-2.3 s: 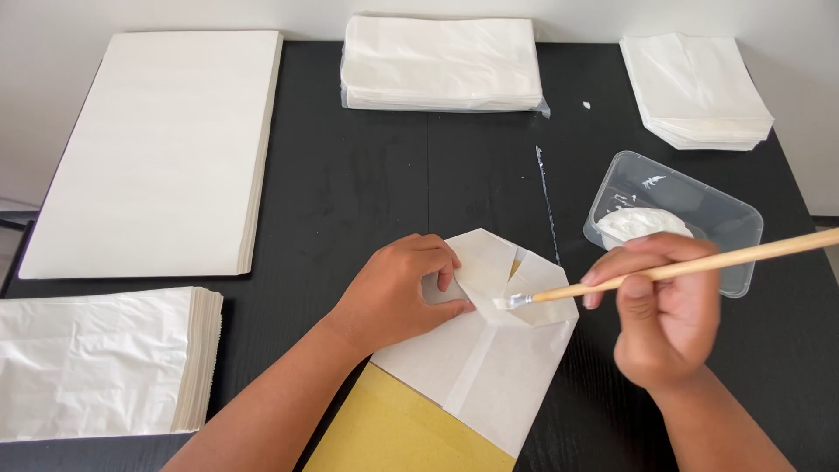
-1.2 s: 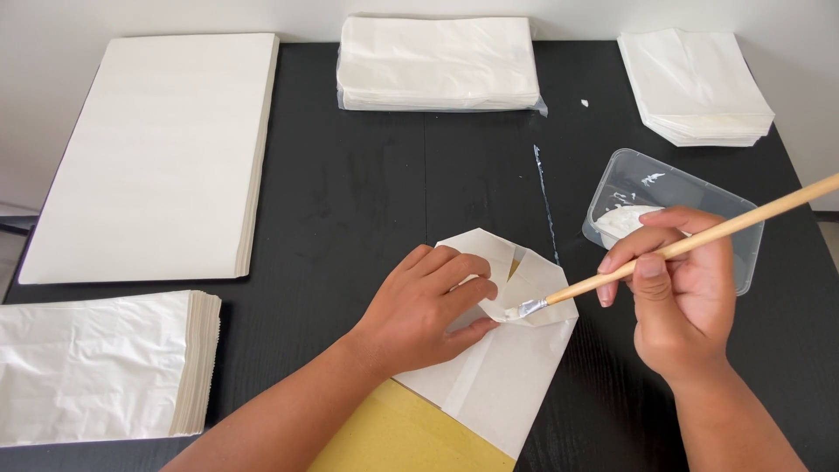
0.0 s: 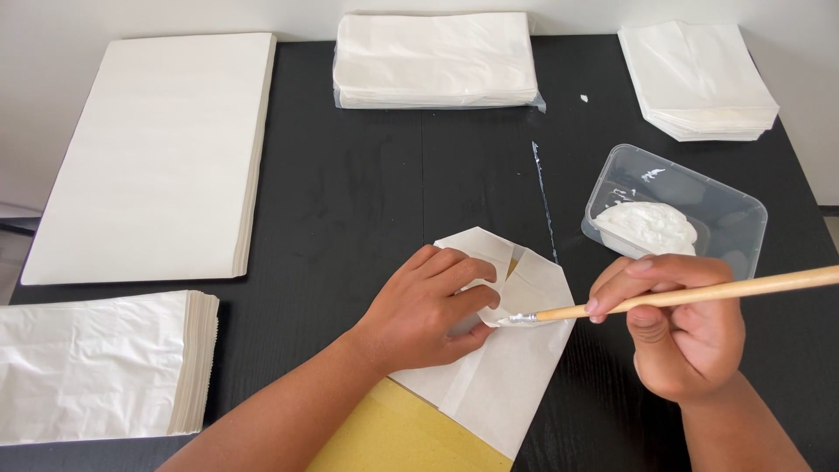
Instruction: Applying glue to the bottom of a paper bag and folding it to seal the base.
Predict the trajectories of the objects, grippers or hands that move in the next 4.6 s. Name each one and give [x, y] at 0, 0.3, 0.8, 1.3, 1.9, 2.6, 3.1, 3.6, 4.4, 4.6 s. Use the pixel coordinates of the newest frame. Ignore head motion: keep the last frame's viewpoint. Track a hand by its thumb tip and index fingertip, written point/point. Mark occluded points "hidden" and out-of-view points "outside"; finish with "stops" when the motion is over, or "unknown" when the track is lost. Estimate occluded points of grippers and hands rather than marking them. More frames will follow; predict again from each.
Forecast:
wooden-handled glue brush: [671, 299] [669, 301] [676, 296] [811, 213] [838, 178] [828, 186] [821, 176] [818, 182] stops
left hand: [491, 323]/[489, 306] [485, 320]/[487, 308] [484, 318]/[486, 308] [475, 314]/[478, 312] [482, 320]/[479, 315] stops
right hand: [637, 309]/[637, 273] [621, 312]/[622, 279] [625, 314]/[618, 273] outside [792, 170]/[808, 182] [797, 168]/[821, 183] [764, 166]/[787, 182] [779, 167]/[799, 183] [781, 167]/[801, 182] [808, 163]/[822, 182]

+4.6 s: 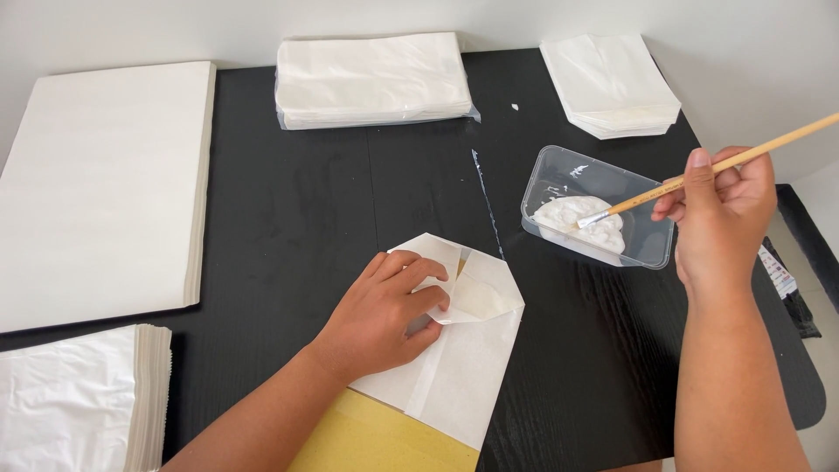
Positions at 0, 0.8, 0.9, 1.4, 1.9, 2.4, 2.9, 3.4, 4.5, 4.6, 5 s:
wooden-handled glue brush: [711, 170] [708, 172] [709, 173] [649, 200] [621, 212] [613, 216] [616, 225] [614, 274] [615, 304] stops
left hand: [439, 319]/[437, 315] [440, 321]/[436, 314] [439, 320]/[437, 314] [436, 316]/[435, 311] [443, 325]/[444, 311] [442, 322]/[443, 311] [444, 325]/[442, 311] [439, 315]/[438, 303] [435, 306]/[433, 295] stops
right hand: [699, 150]/[712, 165] [684, 154]/[691, 170] [693, 152]/[698, 173] [607, 215]/[618, 209] [562, 239]/[580, 230] [542, 249]/[563, 240] [549, 256]/[570, 248] [556, 285]/[583, 274] [548, 306]/[570, 298] [538, 313]/[559, 305] [540, 310]/[564, 304]

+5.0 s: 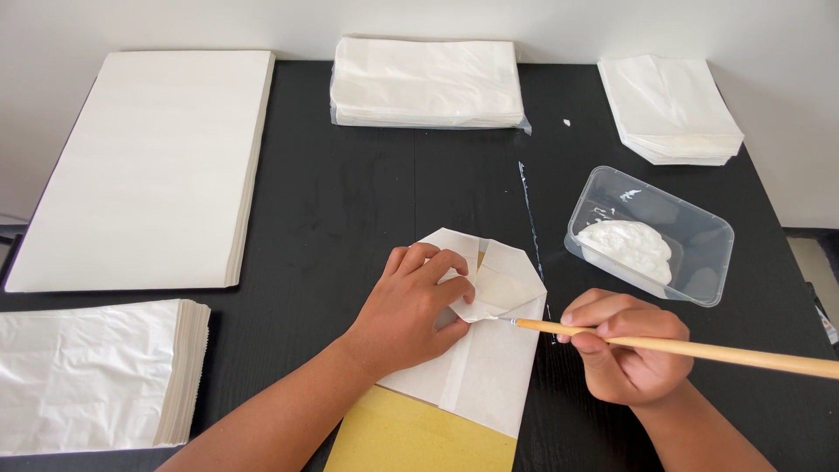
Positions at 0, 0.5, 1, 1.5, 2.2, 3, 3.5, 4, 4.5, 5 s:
wooden-handled glue brush: [666, 345] [673, 338] [672, 332] [677, 316] [667, 316] [615, 402] [595, 393] [594, 390] [635, 394] [666, 369]
right hand: [580, 335]/[607, 333] [598, 329]/[622, 327] [608, 325]/[631, 321] [593, 309]/[619, 308] [567, 317]/[596, 314] [545, 383]/[573, 378] [552, 383]/[586, 381] [556, 388]/[592, 384] [559, 368]/[591, 368] [582, 347]/[608, 346]

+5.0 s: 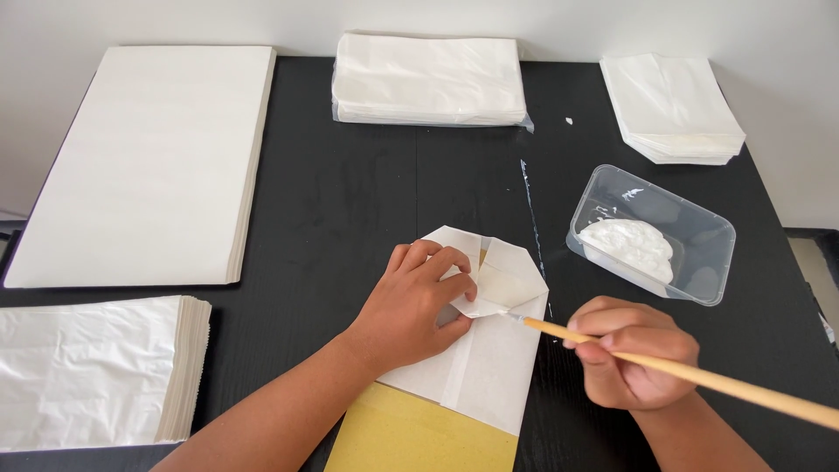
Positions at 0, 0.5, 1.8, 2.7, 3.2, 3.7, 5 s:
wooden-handled glue brush: [669, 367] [663, 355] [660, 316] [636, 306] [643, 290] [656, 288] [764, 205]
left hand: [467, 314]/[467, 304] [468, 316]/[466, 304] [469, 316]/[469, 304] [466, 316]/[466, 264] [465, 317]/[465, 267] [463, 314]/[466, 266] [458, 307]/[452, 263]
right hand: [584, 344]/[610, 344] [557, 338]/[583, 333] [615, 315]/[638, 302] [542, 304]/[557, 298] [567, 296]/[579, 286] [594, 301]/[610, 287] [750, 191]/[731, 193]

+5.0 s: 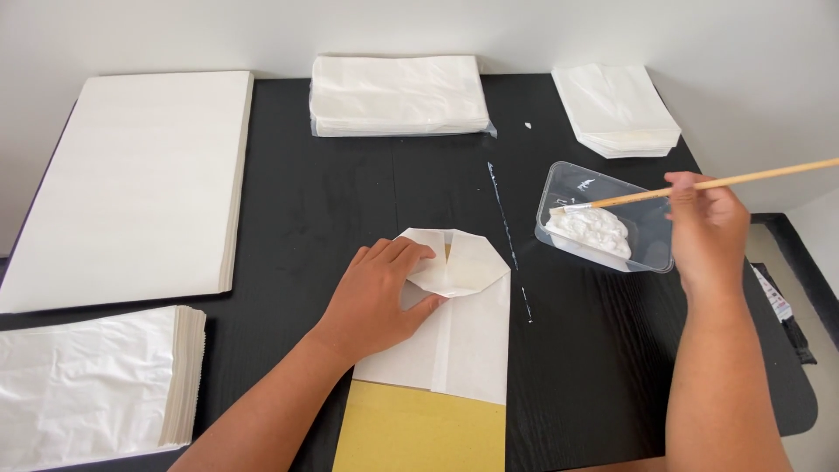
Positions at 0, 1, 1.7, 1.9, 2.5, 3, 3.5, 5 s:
wooden-handled glue brush: [695, 186] [654, 204] stops
left hand: [439, 298]/[431, 258] [429, 274]/[422, 259] [416, 277]/[417, 261] [413, 279]/[416, 261] [409, 274]/[412, 262] [407, 274]/[410, 264] [408, 275]/[412, 264] [436, 297]/[439, 267]
right hand: [681, 175]/[668, 178] [575, 221]/[578, 213] [449, 268]/[449, 264] [447, 267]/[444, 255] [440, 283]/[435, 285] [448, 304]/[436, 294] [461, 311]/[449, 292] [490, 311]/[482, 307]

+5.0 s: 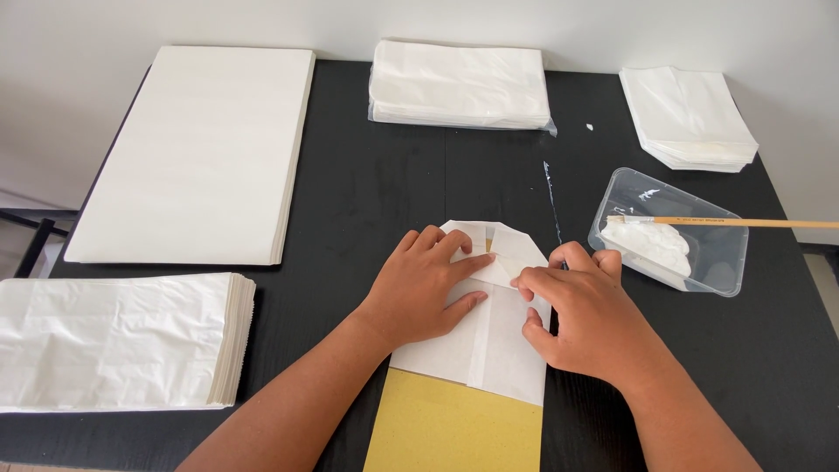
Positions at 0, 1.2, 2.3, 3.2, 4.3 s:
left hand: [484, 294]/[488, 264] [488, 302]/[488, 271] [471, 295]/[474, 267] [438, 284]/[439, 276] [469, 296]/[469, 266]
right hand: [537, 315]/[529, 310] [531, 310]/[527, 307] [526, 305]/[496, 277] [508, 296]/[484, 263] [518, 292]/[496, 270]

